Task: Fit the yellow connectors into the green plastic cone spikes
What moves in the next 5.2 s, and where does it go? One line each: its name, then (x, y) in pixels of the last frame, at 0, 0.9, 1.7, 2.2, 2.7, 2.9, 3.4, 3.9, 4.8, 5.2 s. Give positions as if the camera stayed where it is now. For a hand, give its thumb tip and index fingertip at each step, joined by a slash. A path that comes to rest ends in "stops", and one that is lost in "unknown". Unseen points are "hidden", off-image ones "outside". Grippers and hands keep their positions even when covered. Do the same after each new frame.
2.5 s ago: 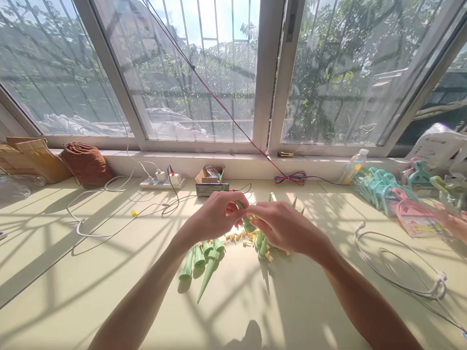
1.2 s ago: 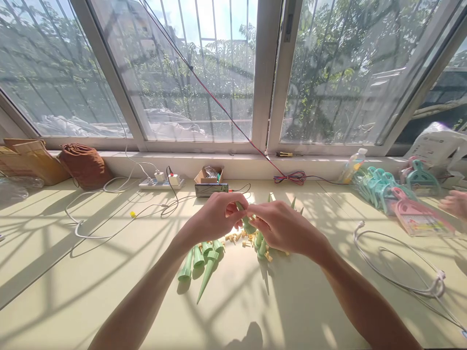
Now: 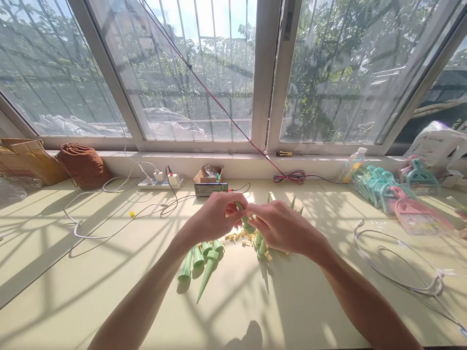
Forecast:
green plastic cone spike: (244, 217) (244, 217) (244, 217) (245, 215) (243, 209) (243, 208) (242, 200) (243, 199) (243, 197) (251, 199)
yellow plastic connector: hidden hidden hidden (251, 212) (249, 205) (248, 202) (249, 197) stops
left hand: (246, 212)/(249, 216) (245, 212)/(249, 217) (244, 213)/(248, 217) (245, 209)/(249, 215) (244, 202)/(247, 207) (246, 199)/(248, 202) (246, 196)/(246, 173) (252, 196)/(248, 190) (252, 192)/(247, 188) (250, 207)/(257, 201)
right hand: (256, 221)/(246, 220) (256, 221)/(247, 220) (256, 221)/(248, 220) (256, 216)/(252, 218) (251, 214)/(248, 212) (252, 208)/(248, 209) (253, 199)/(251, 201) (252, 203)/(257, 211) (258, 202)/(258, 212) (255, 193)/(262, 206)

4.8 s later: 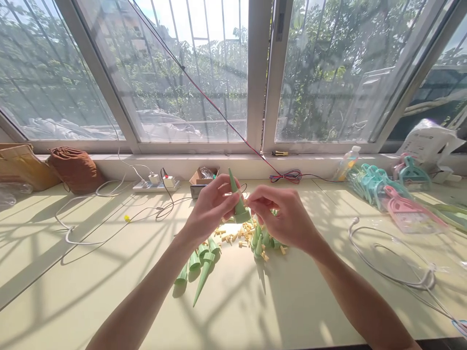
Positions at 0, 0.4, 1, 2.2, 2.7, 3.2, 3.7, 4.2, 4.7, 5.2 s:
green plastic cone spike: (237, 199) (245, 201) (237, 197) (237, 194) (237, 191) (239, 192) (239, 192) (240, 192) (236, 192) (220, 187)
yellow plastic connector: (244, 198) (244, 198) (244, 197) (244, 195) (245, 197) (244, 201) (244, 201) (246, 202) (241, 195) (227, 186)
left hand: (245, 194)/(242, 189) (244, 208)/(251, 203) (244, 195)/(240, 191) (243, 194)/(241, 187) (244, 196)/(245, 186) (246, 199)/(248, 188) (246, 197)/(248, 188) (248, 199)/(248, 191) (243, 194)/(241, 185) (229, 183)/(224, 176)
right hand: (252, 204)/(252, 213) (249, 195)/(256, 207) (247, 200)/(253, 208) (246, 202)/(250, 209) (246, 208)/(249, 215) (245, 211)/(248, 217) (245, 211)/(247, 216) (247, 211)/(251, 216) (244, 202)/(249, 207) (243, 240)/(240, 248)

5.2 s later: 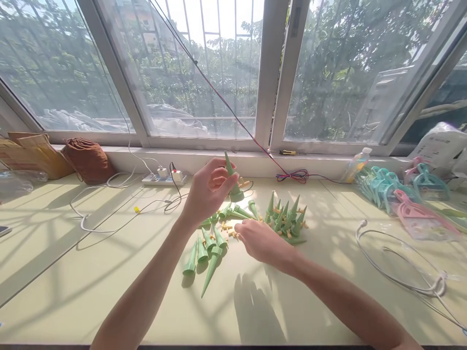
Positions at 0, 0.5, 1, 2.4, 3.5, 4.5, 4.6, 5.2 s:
green plastic cone spike: (233, 181) (235, 184) (232, 182) (237, 184) (243, 189) stops
yellow plastic connector: (240, 181) (241, 184) (239, 182) (244, 184) (251, 192) stops
yellow plastic connector: hidden hidden hidden (265, 186) (260, 191) (257, 195) stops
left hand: (243, 177)/(237, 171) (246, 180)/(239, 176) (242, 179)/(235, 173) (248, 178)/(241, 174) (253, 185)/(248, 178) stops
right hand: (250, 236)/(248, 243) (248, 239)/(246, 246) (254, 245)/(244, 246) (265, 187)/(267, 191) (259, 194)/(261, 192) (258, 196)/(257, 201) (257, 195)/(258, 203) (257, 198)/(254, 198)

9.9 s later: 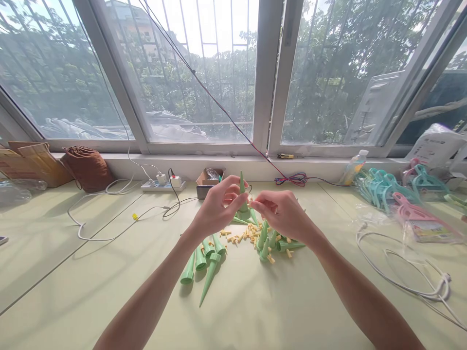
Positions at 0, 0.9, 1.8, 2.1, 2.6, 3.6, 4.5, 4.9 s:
right hand: (250, 203)/(261, 216) (252, 205)/(262, 218) (251, 206)/(263, 219) (250, 206)/(263, 218) (251, 206)/(262, 218) (252, 205)/(254, 211) (253, 202)/(251, 201) (254, 201)/(251, 203)

